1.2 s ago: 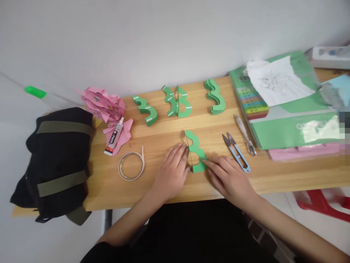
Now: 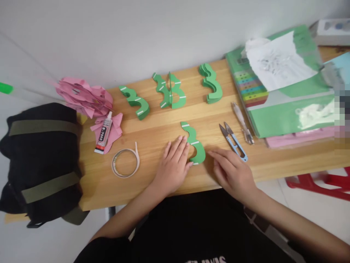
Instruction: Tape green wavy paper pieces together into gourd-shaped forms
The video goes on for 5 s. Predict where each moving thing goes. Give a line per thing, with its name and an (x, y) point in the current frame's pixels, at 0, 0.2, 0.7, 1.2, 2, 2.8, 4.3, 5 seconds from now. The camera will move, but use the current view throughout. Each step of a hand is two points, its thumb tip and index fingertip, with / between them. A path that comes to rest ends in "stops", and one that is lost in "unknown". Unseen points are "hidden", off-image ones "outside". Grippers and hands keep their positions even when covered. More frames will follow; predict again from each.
green wavy layered paper piece: (194, 142) (195, 142) (194, 143) (194, 143) (191, 142) (192, 141) (195, 154) (178, 158)
left hand: (191, 162)/(189, 145) (190, 161)/(189, 145) (189, 161)/(189, 145) (190, 161)/(190, 145) (189, 162)/(189, 150) (190, 155)/(188, 146) (181, 134)/(181, 132) unknown
right hand: (215, 164)/(203, 153) (202, 171)/(198, 157) (197, 176)/(194, 160) (197, 169)/(200, 150) (190, 152)/(189, 132) (193, 148)/(196, 132) (190, 140)/(192, 141) unknown

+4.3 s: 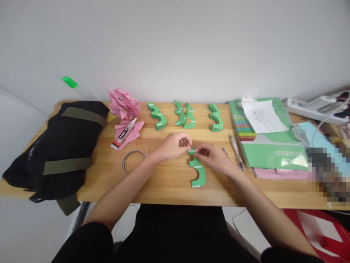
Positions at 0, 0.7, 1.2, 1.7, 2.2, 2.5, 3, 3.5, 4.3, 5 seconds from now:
green wavy layered paper piece: (197, 167) (206, 145) (196, 148) (200, 154) (203, 156) (206, 145) (207, 146) (215, 132) (216, 131) (207, 137)
left hand: (189, 147)/(190, 146) (196, 106)/(195, 126) (196, 111)/(195, 132) (199, 111)/(195, 134) (204, 117)/(198, 138) (201, 114)/(196, 134) (200, 116)/(195, 134) (196, 100)/(198, 118) (197, 112)/(198, 130) (193, 109)/(194, 129)
right hand: (195, 154)/(196, 156) (209, 121)/(208, 112) (210, 129)/(200, 123) (211, 131)/(209, 127) (217, 130)/(217, 130) (275, 93)/(274, 97) (284, 98)/(284, 99) (221, 106)/(214, 101) (212, 128)/(210, 117) (211, 128)/(205, 117)

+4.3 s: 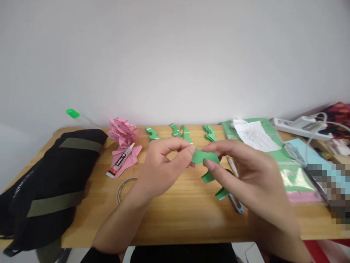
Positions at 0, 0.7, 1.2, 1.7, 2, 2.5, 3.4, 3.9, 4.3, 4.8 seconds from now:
green wavy layered paper piece: (211, 167) (203, 173) (203, 158) (212, 164) (208, 152) (215, 143) (206, 153) (207, 158) stops
left hand: (191, 147)/(194, 165) (188, 145)/(190, 164) (188, 143)/(191, 161) (191, 146)/(193, 164) (178, 128)/(185, 142) (197, 138)/(193, 137) (199, 151)/(191, 172) (198, 158)/(194, 177) (196, 153)/(190, 175) (198, 157)/(195, 175)
right hand: (207, 162)/(204, 153) (206, 161)/(199, 153) (207, 165)/(196, 163) (223, 164)/(216, 154) (215, 165)/(210, 147) (222, 155)/(223, 139) (218, 162)/(204, 160) (218, 165)/(207, 171) (219, 166)/(214, 174) (214, 167)/(209, 171)

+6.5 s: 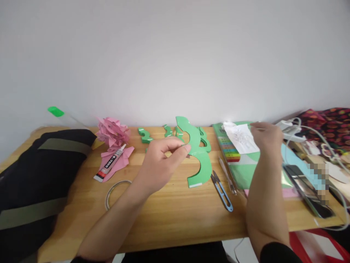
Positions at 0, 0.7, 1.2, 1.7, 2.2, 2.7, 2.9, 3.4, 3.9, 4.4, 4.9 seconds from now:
green wavy layered paper piece: (197, 151) (198, 147) (199, 146) (197, 147) (204, 133) (200, 150) (199, 151) (199, 153) (198, 155) (201, 149) (204, 160)
left hand: (188, 146)/(182, 165) (192, 147)/(187, 168) (194, 148)/(191, 170) (188, 144)/(184, 166) (197, 153)/(196, 171) (194, 151)/(192, 172) (193, 151)/(190, 172) (193, 154)/(191, 175) (195, 154)/(190, 177) (196, 155)/(193, 177) (196, 175)/(192, 191)

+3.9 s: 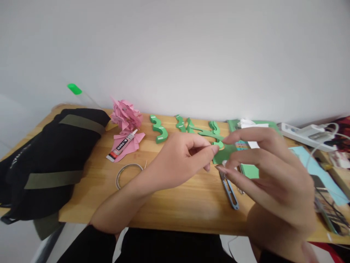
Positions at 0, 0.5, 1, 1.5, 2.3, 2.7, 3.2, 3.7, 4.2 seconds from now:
green wavy layered paper piece: (224, 148) (229, 142) (214, 155) (190, 168) stops
green wavy paper piece: (190, 126) (190, 126) (190, 126) (190, 126) (199, 142) (194, 192) (193, 183) (200, 163) (192, 163)
left hand: (215, 147)/(207, 170) (218, 147)/(211, 170) (208, 169)/(201, 184) (188, 179)/(188, 187) (183, 163)/(185, 160) (195, 181)/(192, 182) (189, 175)/(191, 176) (182, 175)/(184, 174) (188, 188)/(187, 181)
right hand: (225, 161)/(229, 169) (275, 145)/(295, 156) (272, 125)/(272, 132) (266, 124)/(261, 122) (199, 155)/(207, 165) (192, 200)/(198, 201) (195, 190)/(196, 189) (203, 171)/(206, 172) (197, 173)/(199, 172)

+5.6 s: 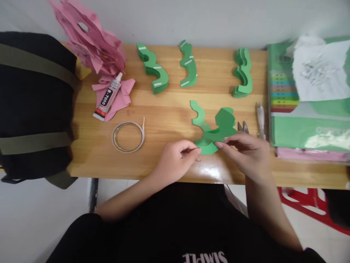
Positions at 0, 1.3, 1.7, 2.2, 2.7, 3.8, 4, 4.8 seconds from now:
green wavy paper piece: (220, 133) (207, 124) (206, 125) (205, 126) (205, 125) (202, 120) stops
left hand: (200, 150)/(200, 158) (195, 146)/(194, 152) (190, 145)/(190, 147) (193, 149)/(194, 148) (192, 149)/(193, 148) (193, 147)/(190, 147) stops
right hand: (216, 144)/(220, 144) (210, 135)/(211, 133) (209, 136)/(210, 133) (209, 135)/(209, 133) (207, 135)/(209, 133) (204, 123)/(205, 127) stops

